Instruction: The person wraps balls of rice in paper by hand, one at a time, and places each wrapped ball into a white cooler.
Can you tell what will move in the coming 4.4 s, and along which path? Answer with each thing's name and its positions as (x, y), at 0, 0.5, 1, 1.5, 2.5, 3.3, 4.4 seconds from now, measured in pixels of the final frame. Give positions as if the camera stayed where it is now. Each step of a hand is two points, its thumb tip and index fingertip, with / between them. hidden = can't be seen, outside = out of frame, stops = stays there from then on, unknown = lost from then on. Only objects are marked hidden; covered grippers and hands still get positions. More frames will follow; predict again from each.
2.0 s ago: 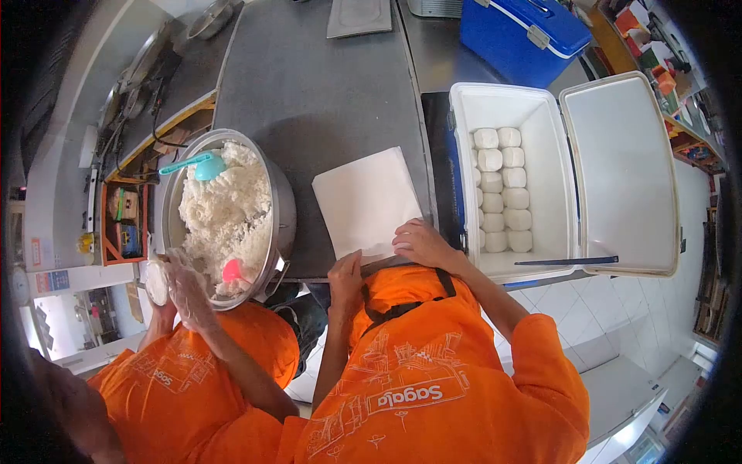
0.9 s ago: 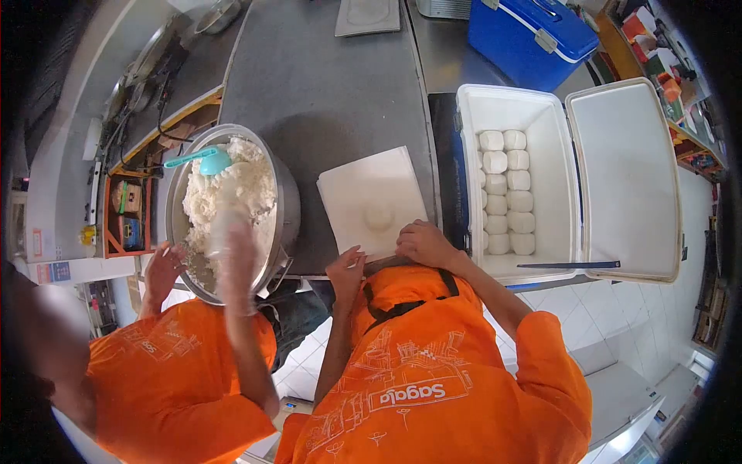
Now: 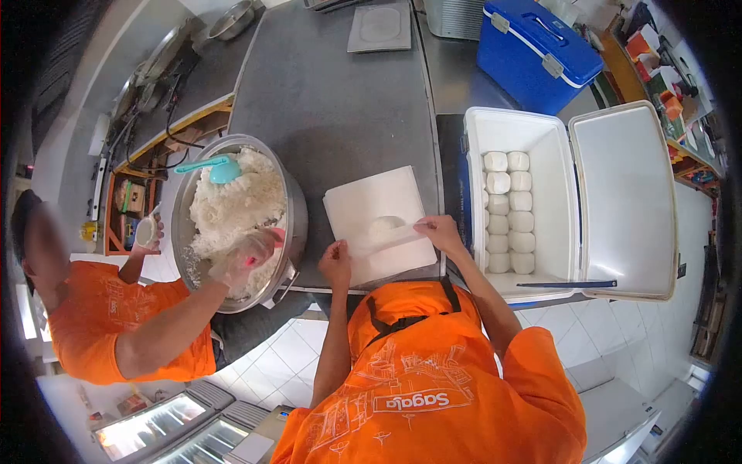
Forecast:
rice ball with white wrapping paper: (386, 231) (387, 229) (377, 218) (381, 233) (383, 235) (386, 230) (376, 236)
left hand: (344, 242)/(343, 242) (393, 261)/(389, 239) (395, 259)/(388, 236) (392, 261)/(386, 241) (367, 240)/(367, 235) (362, 242)/(362, 230) (360, 227)/(368, 219)
right hand: (416, 226)/(419, 226) (421, 219)/(430, 199) (384, 195)/(381, 192) (396, 243)/(392, 239) (393, 227)/(394, 221) (395, 228)/(396, 224) (387, 234)/(384, 223)

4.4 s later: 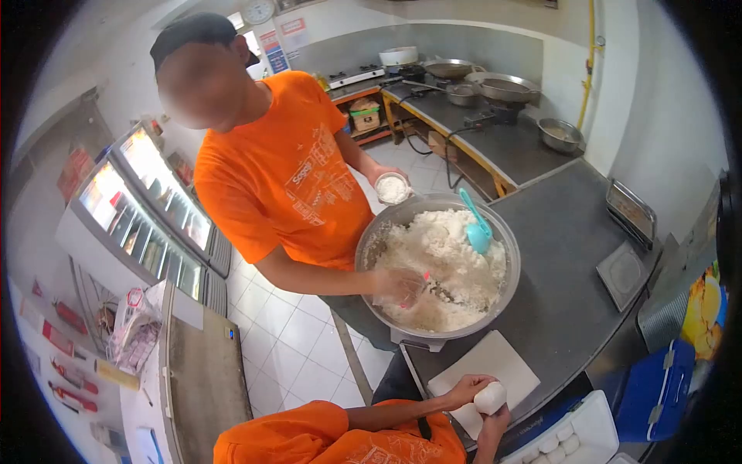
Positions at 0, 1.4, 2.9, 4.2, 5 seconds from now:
rice ball with white wrapping paper: (490, 397) outside hidden hidden hidden
left hand: (489, 381)/(496, 381) (467, 405)/(482, 380) (448, 399)/(448, 395) stops
right hand: (490, 401)/(496, 393) (529, 459)/outside (615, 430)/(629, 428) (474, 420)/(475, 413) (477, 413)/(478, 408)

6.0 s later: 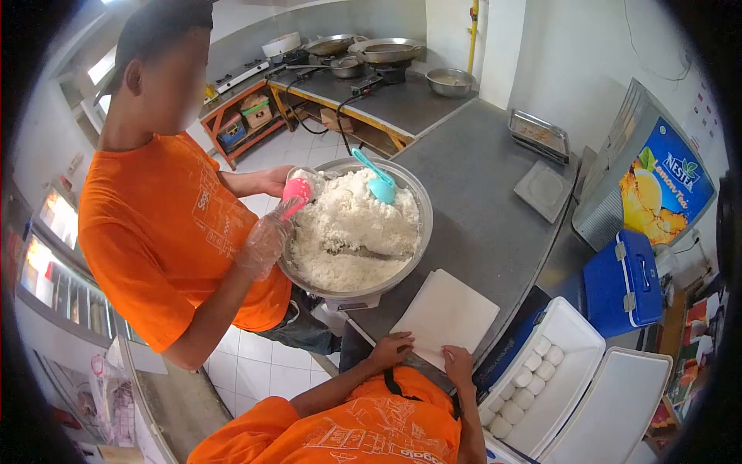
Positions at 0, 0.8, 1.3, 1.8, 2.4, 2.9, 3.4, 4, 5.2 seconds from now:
left hand: (412, 348)/(412, 343) (410, 346)/(412, 342) (411, 346)/(411, 342) (410, 349)/(414, 342) (409, 347)/(413, 341) (409, 353)/(414, 346) (406, 350)/(411, 342) (450, 323)/(462, 327) (440, 354)/(448, 330)
right hand: (445, 351)/(446, 347) (448, 355)/(447, 352) (447, 360)/(448, 354) (447, 368)/(448, 366) (452, 364)/(453, 361) (457, 366)/(456, 361) (456, 363)/(456, 358) (457, 367)/(457, 363) (475, 314)/(486, 305)

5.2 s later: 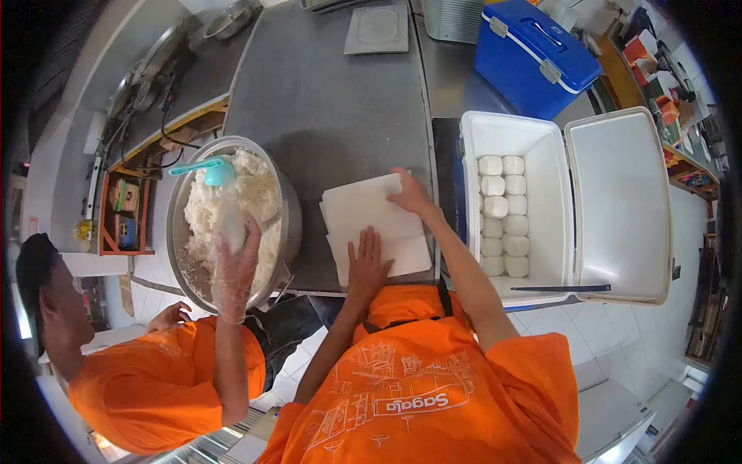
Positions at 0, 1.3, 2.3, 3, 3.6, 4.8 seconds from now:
rice ball with white wrapping paper: (372, 217) (374, 238) (372, 233) (363, 240) (363, 230) (490, 230)
left hand: (390, 259)/(376, 234) (373, 257)/(360, 235) (354, 244)/(352, 228) (363, 243)/(358, 229) (345, 229)/(344, 216) (368, 287)/(364, 268)
right hand: (392, 196)/(397, 177) (388, 253)/(384, 237) (392, 229)/(388, 219) (375, 228)/(371, 224) (350, 241)/(353, 221) (489, 229)/(493, 232)

